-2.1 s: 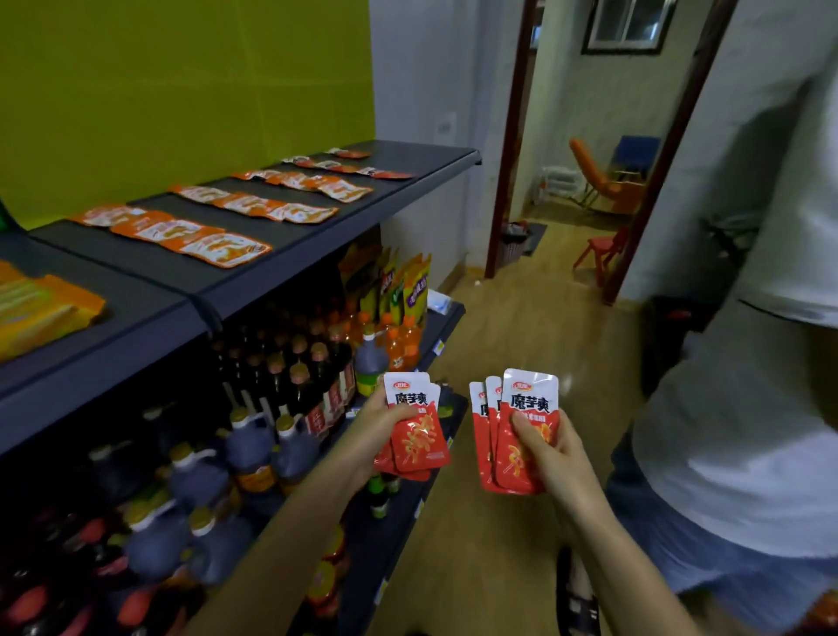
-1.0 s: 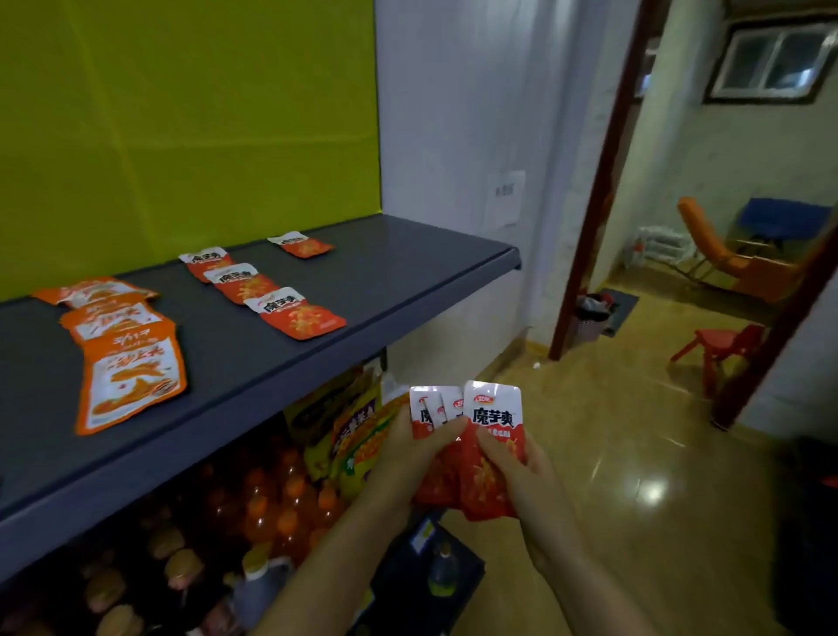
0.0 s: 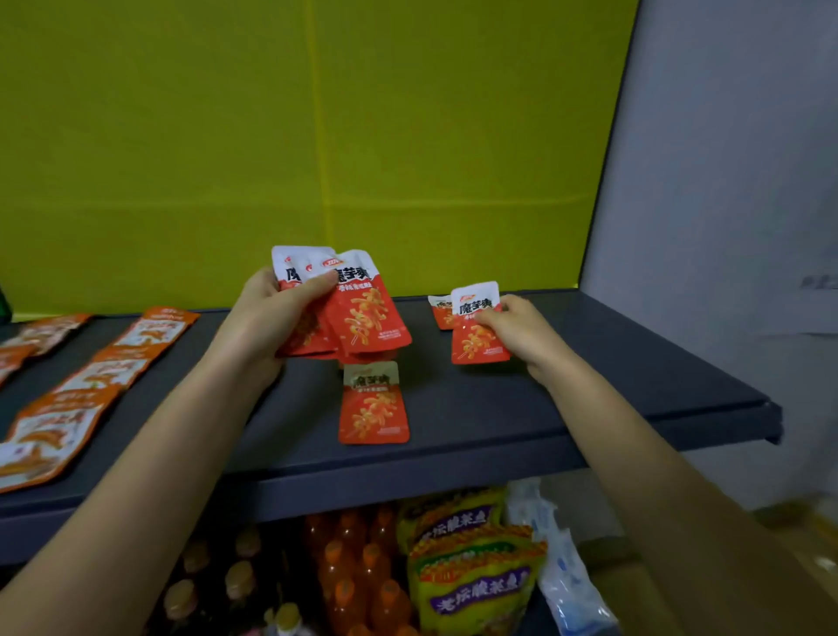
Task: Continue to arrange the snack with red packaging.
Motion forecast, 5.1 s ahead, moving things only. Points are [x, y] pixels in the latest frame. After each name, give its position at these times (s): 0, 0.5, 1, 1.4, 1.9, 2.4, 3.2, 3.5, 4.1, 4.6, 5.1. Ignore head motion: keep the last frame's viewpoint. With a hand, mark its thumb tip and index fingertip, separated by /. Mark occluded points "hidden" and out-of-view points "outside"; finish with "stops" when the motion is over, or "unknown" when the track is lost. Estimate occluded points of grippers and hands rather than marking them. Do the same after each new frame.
red konjac snack packet: [478, 324] [470, 339] [470, 347] [469, 343] stops
red konjac snack packet: [363, 304] [377, 302] [409, 322] [445, 330] [505, 329] [498, 386] stops
red konjac snack packet: [330, 308] [347, 305] [381, 323] [416, 332] [425, 315] [418, 309] [485, 314] [576, 284] [528, 305] [534, 305] [559, 301]
red konjac snack packet: [300, 300] [316, 302] [350, 319] [385, 326] [369, 311] [363, 305] [430, 304] [506, 289] [459, 292] [493, 300] [554, 312]
red konjac snack packet: hidden hidden hidden hidden hidden hidden hidden [527, 334] hidden hidden [536, 317]
left hand: [338, 272]/[339, 265] [354, 271]/[353, 261] [388, 291]/[382, 283] [420, 297]/[420, 290] [395, 284]/[387, 284] [389, 277]/[385, 279] [457, 279]/[451, 279] [518, 264]/[518, 263] [470, 276]/[459, 279] [502, 286]/[503, 287] [566, 290]/[548, 291]
right hand: [475, 313]/[475, 314] [467, 329]/[485, 344] [470, 331]/[494, 330] [428, 303]/[450, 324] [498, 306]/[501, 322] [489, 358]/[513, 374] [520, 291]/[518, 338] [566, 264]/[576, 278] [537, 292]/[540, 302] [546, 281]/[554, 287] [563, 293]/[573, 311]

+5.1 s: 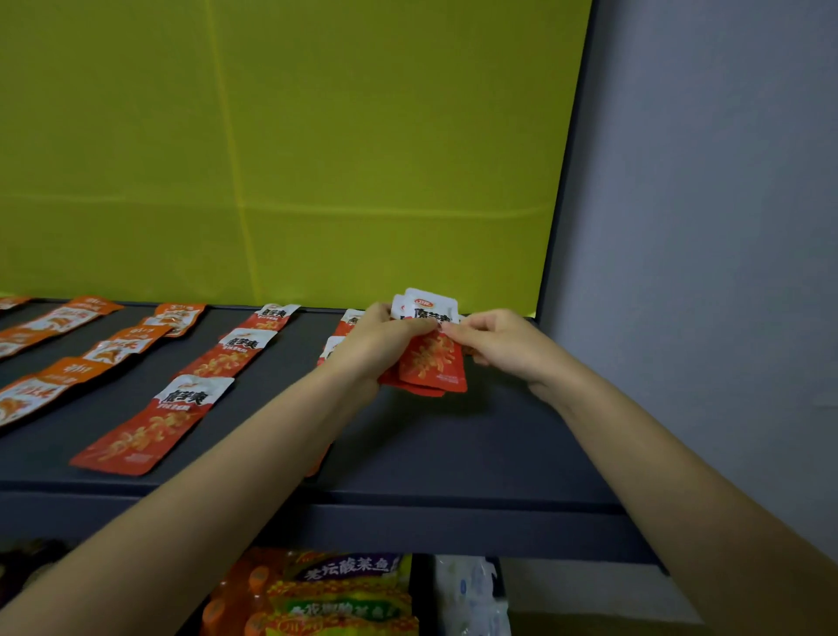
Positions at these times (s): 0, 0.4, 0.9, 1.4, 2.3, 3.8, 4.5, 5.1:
red konjac snack packet: [432, 344] [489, 313] [458, 348] [455, 355] [453, 361] stops
red konjac snack packet: [402, 348] [437, 409] [457, 427] [464, 429] [466, 429] [462, 428] [469, 425] [469, 425]
left hand: [437, 318]/[430, 318] [442, 380]/[434, 364] [455, 384]/[432, 370] [469, 388]/[434, 383] [460, 380]/[431, 374] [446, 398]/[436, 359] [277, 379]/[284, 360] [302, 397]/[305, 376]
right hand: [436, 322]/[442, 345] [499, 295]/[499, 313] [466, 332]/[467, 356] [465, 340]/[470, 366] [471, 340]/[483, 354] [470, 417]/[468, 367] [315, 388]/[337, 368] [326, 393]/[348, 362]

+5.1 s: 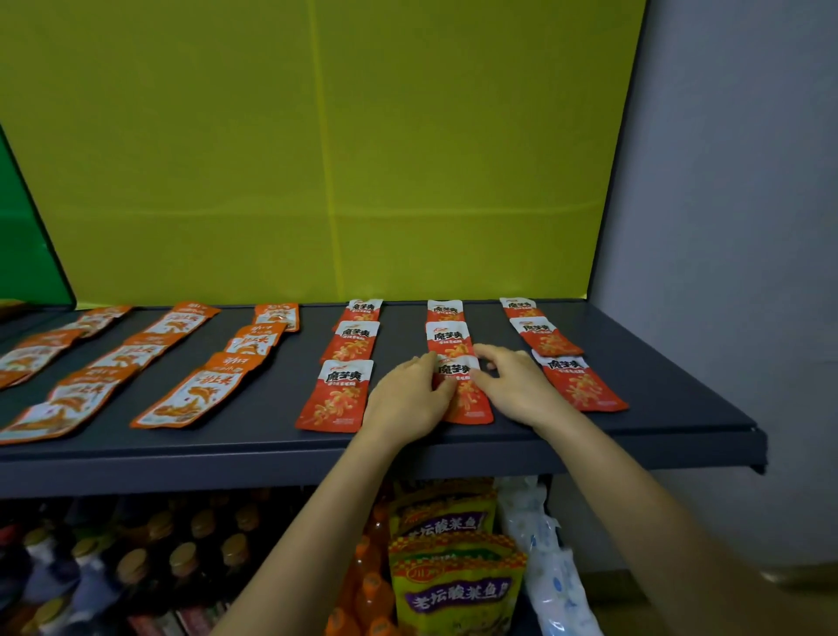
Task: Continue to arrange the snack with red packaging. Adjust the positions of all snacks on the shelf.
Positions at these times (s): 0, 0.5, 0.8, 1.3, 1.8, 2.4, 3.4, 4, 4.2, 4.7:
left hand: [454, 367]/[439, 353] [398, 332]/[399, 328] [333, 356]/[323, 356] [334, 364]/[334, 359] [333, 368]/[333, 360] [224, 333]/[223, 334] [218, 340]/[227, 339] [192, 369]/[205, 352] [194, 371]/[205, 347] [95, 352]/[114, 329]
right hand: [467, 364]/[470, 340] [453, 344]/[448, 320] [369, 367]/[368, 363] [348, 365]/[361, 339] [342, 362]/[356, 354] [254, 330]/[261, 336] [259, 333]/[269, 336] [231, 363]/[258, 331] [229, 364]/[254, 335] [169, 342]/[189, 311]

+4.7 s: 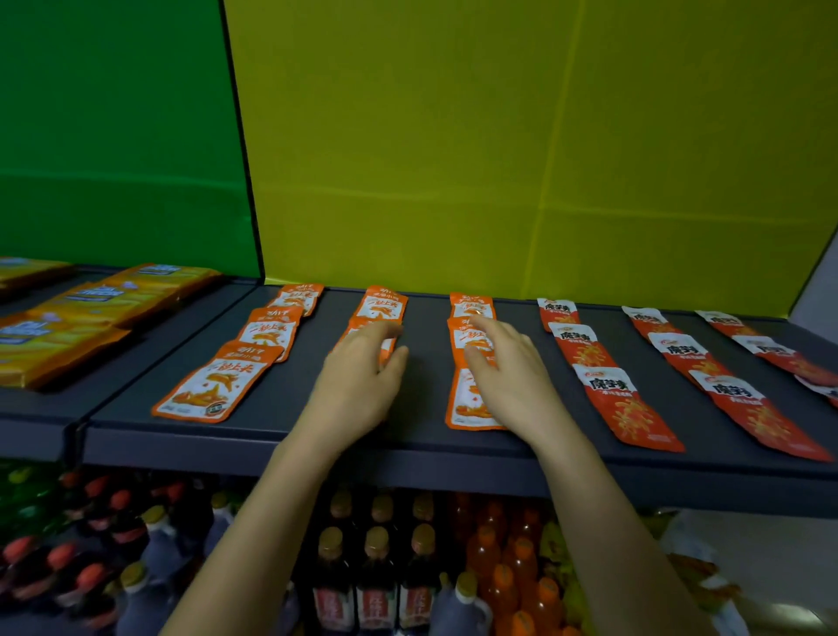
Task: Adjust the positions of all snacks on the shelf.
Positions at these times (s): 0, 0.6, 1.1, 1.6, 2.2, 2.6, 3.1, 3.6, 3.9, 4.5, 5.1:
left hand: [403, 342]/[401, 317] [342, 369]/[343, 350] [310, 347]/[328, 330] [224, 340]/[224, 323] [233, 348]/[245, 338] [233, 326]/[238, 324] [263, 304]/[267, 305] [263, 307]/[269, 306] [221, 266]/[238, 265] [34, 292]/[48, 293] [47, 305]/[73, 298]
right hand: [468, 337]/[468, 305] [365, 363]/[378, 343] [359, 352]/[376, 328] [256, 349]/[270, 339] [243, 356]/[270, 335] [257, 336]/[292, 321] [290, 313]/[311, 311] [282, 314]/[304, 310] [266, 298]/[289, 282] [97, 307]/[136, 305] [99, 301]/[128, 299]

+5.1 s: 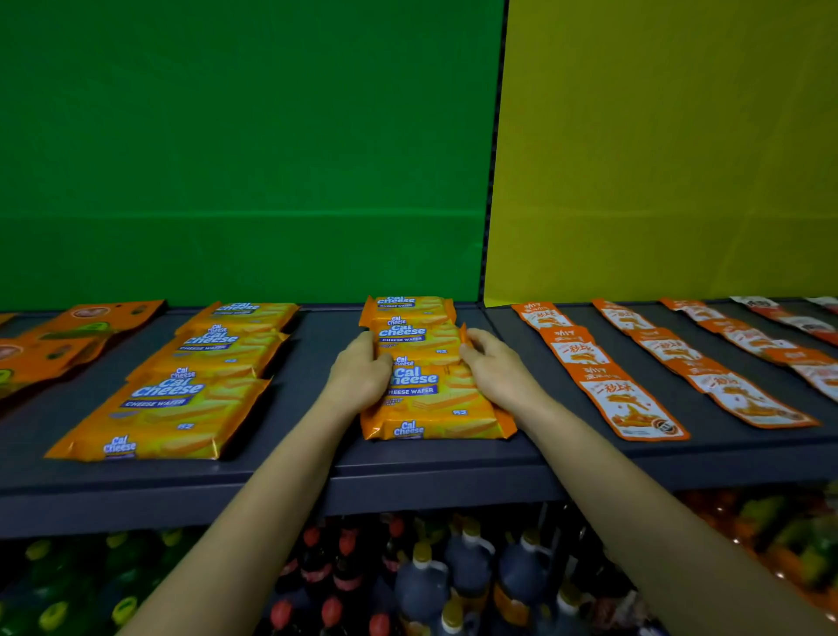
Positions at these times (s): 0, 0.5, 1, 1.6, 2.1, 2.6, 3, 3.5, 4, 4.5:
left hand: [384, 347]/[381, 338] [389, 317]/[373, 316] [395, 315]/[380, 311] [328, 277]/[327, 278] [161, 322]/[160, 323] [176, 331]/[183, 324] [182, 328]/[189, 321] [164, 365]/[163, 336] [175, 375]/[165, 339] [133, 358]/[122, 325]
right hand: [465, 338]/[458, 333] [456, 313]/[461, 309] [462, 313]/[455, 313] [424, 290]/[412, 282] [250, 336]/[272, 333] [256, 349]/[284, 345] [242, 347]/[254, 333] [259, 343]/[294, 327] [279, 321]/[280, 329] [264, 316]/[276, 300]

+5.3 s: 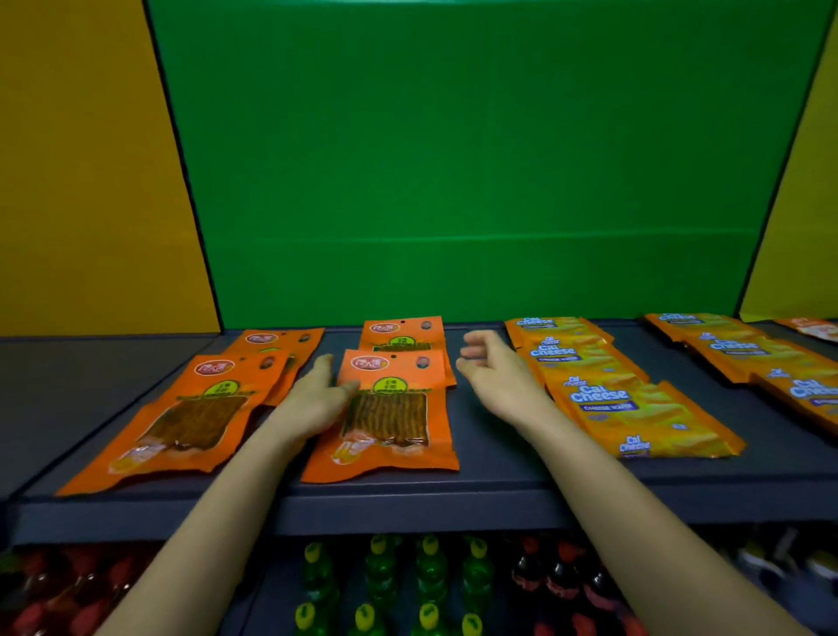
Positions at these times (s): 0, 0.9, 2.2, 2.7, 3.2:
large orange spicy strip bag: [386, 413] [407, 414] [392, 414] stops
large orange spicy strip bag: [190, 420] [190, 420] [225, 419] [240, 416] [231, 417]
left hand: [359, 376]/[334, 349] [381, 382]/[368, 374] [179, 394]/[193, 386] [197, 394]/[206, 392] [185, 380]/[195, 364]
right hand: [458, 356]/[463, 336] [440, 379]/[450, 348] [252, 390]/[301, 356] [270, 388]/[307, 352] [269, 382]/[292, 354]

